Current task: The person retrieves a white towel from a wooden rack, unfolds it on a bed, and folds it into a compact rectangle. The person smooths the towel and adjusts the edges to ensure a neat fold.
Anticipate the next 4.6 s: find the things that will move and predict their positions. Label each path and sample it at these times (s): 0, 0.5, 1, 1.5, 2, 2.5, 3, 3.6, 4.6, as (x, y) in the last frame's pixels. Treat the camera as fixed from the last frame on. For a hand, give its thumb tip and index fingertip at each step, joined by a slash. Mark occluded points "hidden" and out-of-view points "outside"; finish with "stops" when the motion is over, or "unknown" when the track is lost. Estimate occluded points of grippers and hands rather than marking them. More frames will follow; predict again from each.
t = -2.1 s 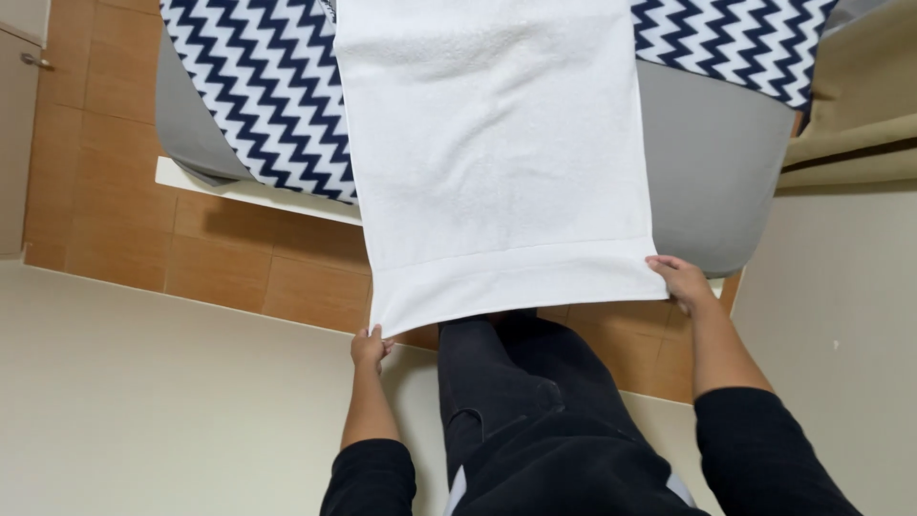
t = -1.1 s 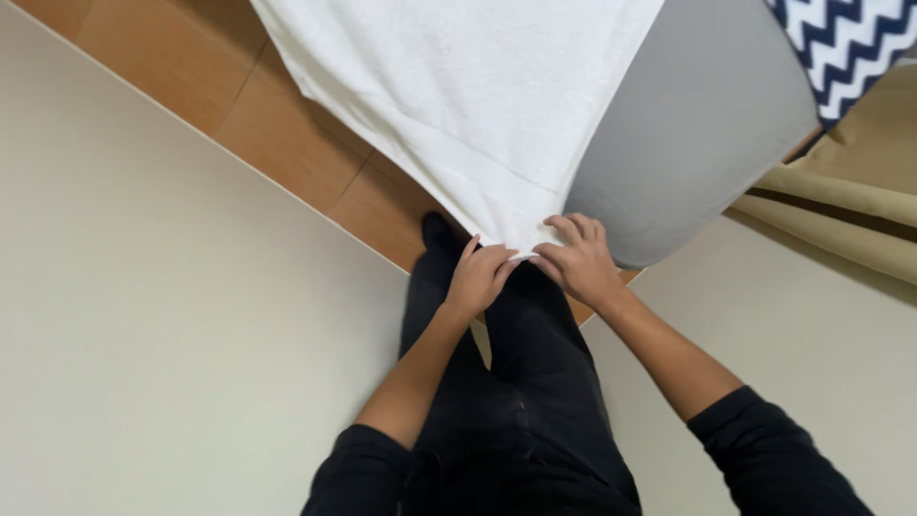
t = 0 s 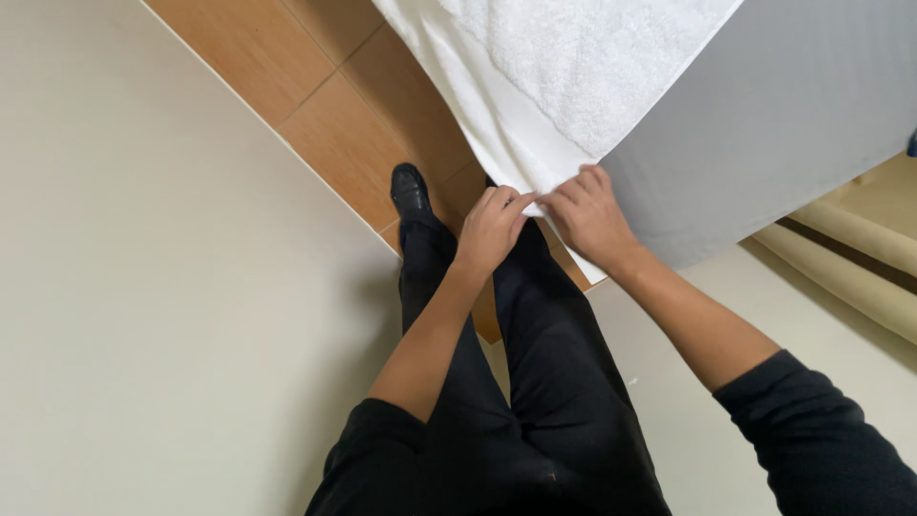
white towel: (562, 69) (554, 34) (560, 36) (552, 41) (552, 27) (543, 37) (562, 19) (560, 17) outside
left hand: (530, 221)/(536, 197) (515, 188)/(516, 192) (550, 217)/(543, 184) (527, 180)/(530, 182) (534, 182)/(511, 193) (521, 169)/(500, 190) (535, 181)/(517, 145) (532, 122)/(517, 136) (498, 116)/(509, 83)
right hand: (547, 207)/(546, 198) (541, 195)/(543, 183) (558, 204)/(564, 186) (592, 181)/(598, 167) (589, 175)/(605, 156) (573, 167)/(574, 147) (531, 151)/(546, 146) (532, 151)/(545, 125) (538, 95)/(550, 103)

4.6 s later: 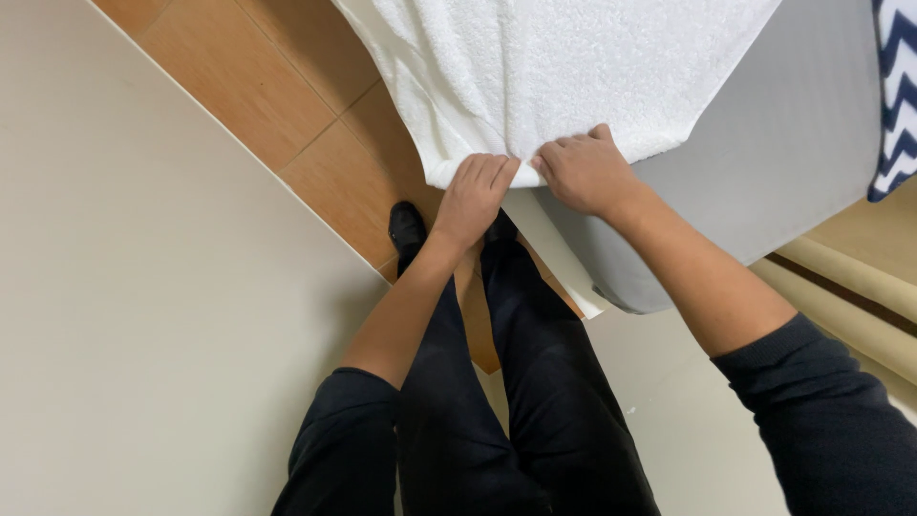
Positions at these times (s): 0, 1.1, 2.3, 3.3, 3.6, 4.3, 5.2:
white towel: (552, 72) (550, 49) outside outside outside outside outside
left hand: (502, 183)/(512, 156) (504, 149)/(499, 114) outside (342, 5)/outside outside outside outside
right hand: (538, 166)/(549, 170) (524, 148)/(534, 115) outside outside outside outside outside

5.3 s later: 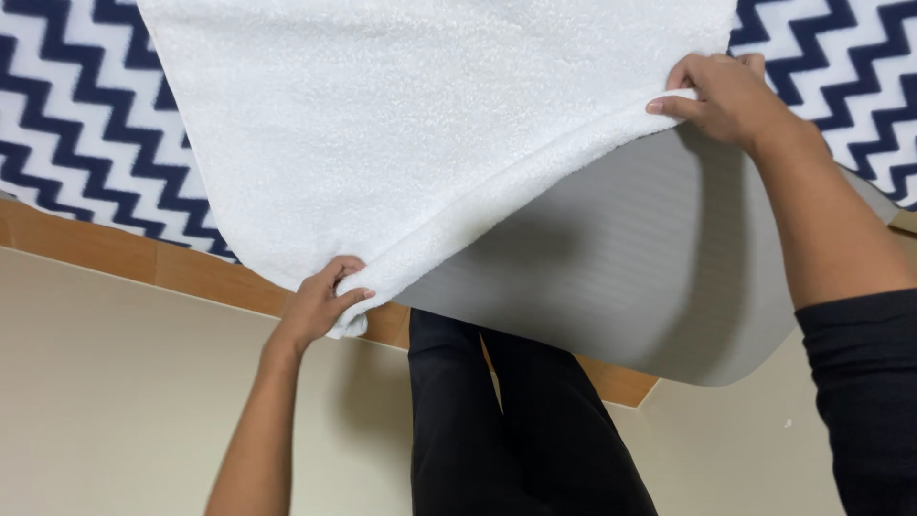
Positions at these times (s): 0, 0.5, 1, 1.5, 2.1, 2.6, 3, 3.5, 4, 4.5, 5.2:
white towel: (415, 115) (401, 118) (409, 124) (396, 118) (400, 107) (402, 107) (397, 103) (398, 89) (405, 74) (393, 86) (421, 97)
left hand: (375, 298)/(368, 275) (347, 278)/(348, 270) (366, 281)/(352, 268) (363, 278)/(350, 265) (365, 276)/(352, 264) (368, 277)/(354, 265) (368, 276)/(353, 264) (365, 277)/(351, 264) (364, 274)/(350, 262) (408, 277)/(359, 256) (373, 270)/(352, 246)
right hand: (653, 111)/(675, 98) (673, 81)/(698, 81) (732, 100)/(740, 95) (725, 73)/(722, 72) (725, 78)/(715, 72) (748, 58)/(741, 56) (721, 80)/(724, 59) (724, 66)/(724, 61) (739, 48)/(745, 44) (723, 60)/(720, 56) (660, 55)/(672, 68)

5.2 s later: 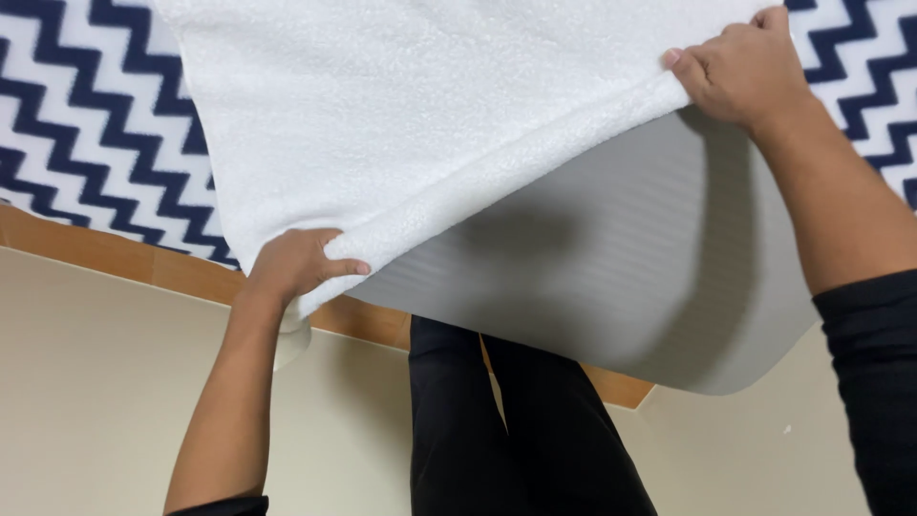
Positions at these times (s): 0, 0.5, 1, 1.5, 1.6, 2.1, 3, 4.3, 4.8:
white towel: (423, 100) (430, 127) (387, 164) (372, 205) (379, 201) (397, 193) (403, 197) (471, 106) (488, 90)
left hand: (371, 279)/(350, 252) (368, 286)/(308, 248) (312, 316)/(292, 312) (286, 341)/(316, 321) (260, 347)/(282, 319) (272, 296)/(309, 273) (354, 336)/(307, 307) (318, 343)/(303, 311) (315, 335)/(300, 300)
right hand: (673, 60)/(684, 74) (486, 224)/(482, 168) (443, 207)/(468, 192) (372, 308)/(382, 272) (373, 298)/(385, 267) (370, 292)/(377, 274) (363, 257)/(389, 259) unknown

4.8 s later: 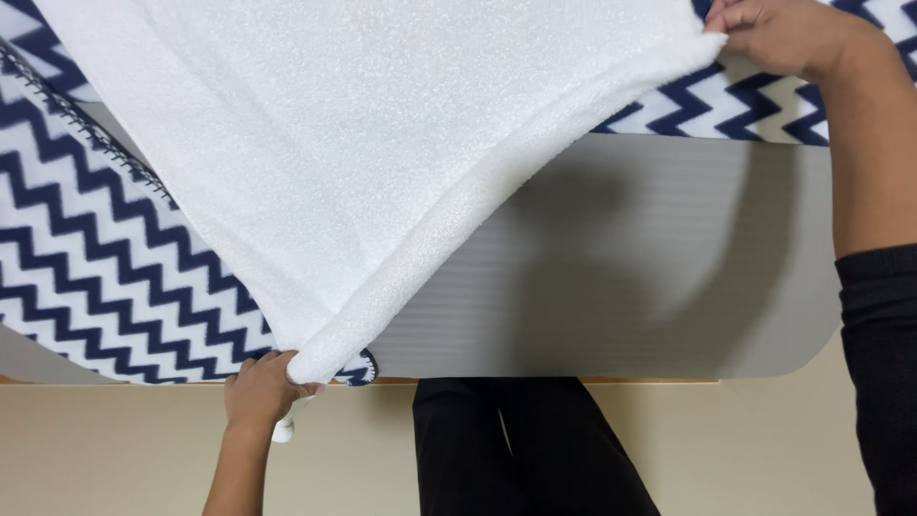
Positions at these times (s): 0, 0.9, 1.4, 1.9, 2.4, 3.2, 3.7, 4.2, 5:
white towel: (372, 129) (352, 123) (393, 135) (395, 133) (339, 162) (293, 99) stops
left hand: (323, 394)/(303, 364) (419, 271)/(398, 231) (341, 339)/(322, 294) (318, 347)/(275, 321) (326, 366)/(266, 333) outside outside outside outside
right hand: (705, 46)/(699, 52) (663, 46)/(647, 45) (664, 7)/(661, 5) (722, 1)/(707, 7) (511, 228)/(507, 205) (39, 466)/(87, 429) outside outside outside

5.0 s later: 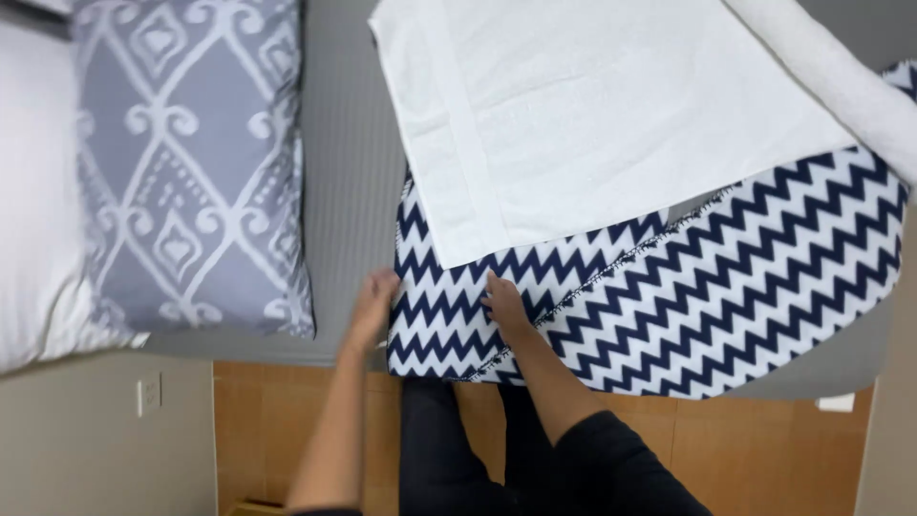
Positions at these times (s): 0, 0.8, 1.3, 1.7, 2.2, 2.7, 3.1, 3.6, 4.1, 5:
white towel: (595, 107) (519, 119) (509, 125) (516, 135) (503, 141) (511, 136) (525, 132) (519, 135) (514, 132) (505, 139)
left hand: (394, 279)/(392, 271) (364, 0)/outside outside (441, 239)/(456, 221) (450, 228)/(457, 224) (434, 193)/(433, 184) (435, 170)/(426, 179) (456, 252)/(451, 262) (446, 259)/(455, 247) (453, 238)/(466, 223)
right hand: (489, 275)/(487, 285) (458, 267)/(459, 275) (442, 261)/(460, 253) (467, 236)/(470, 236) (475, 242)/(486, 239) (444, 256)/(452, 252) (453, 255)/(451, 279) (450, 264)/(441, 280) (455, 270)/(448, 281) (470, 257)/(473, 259)

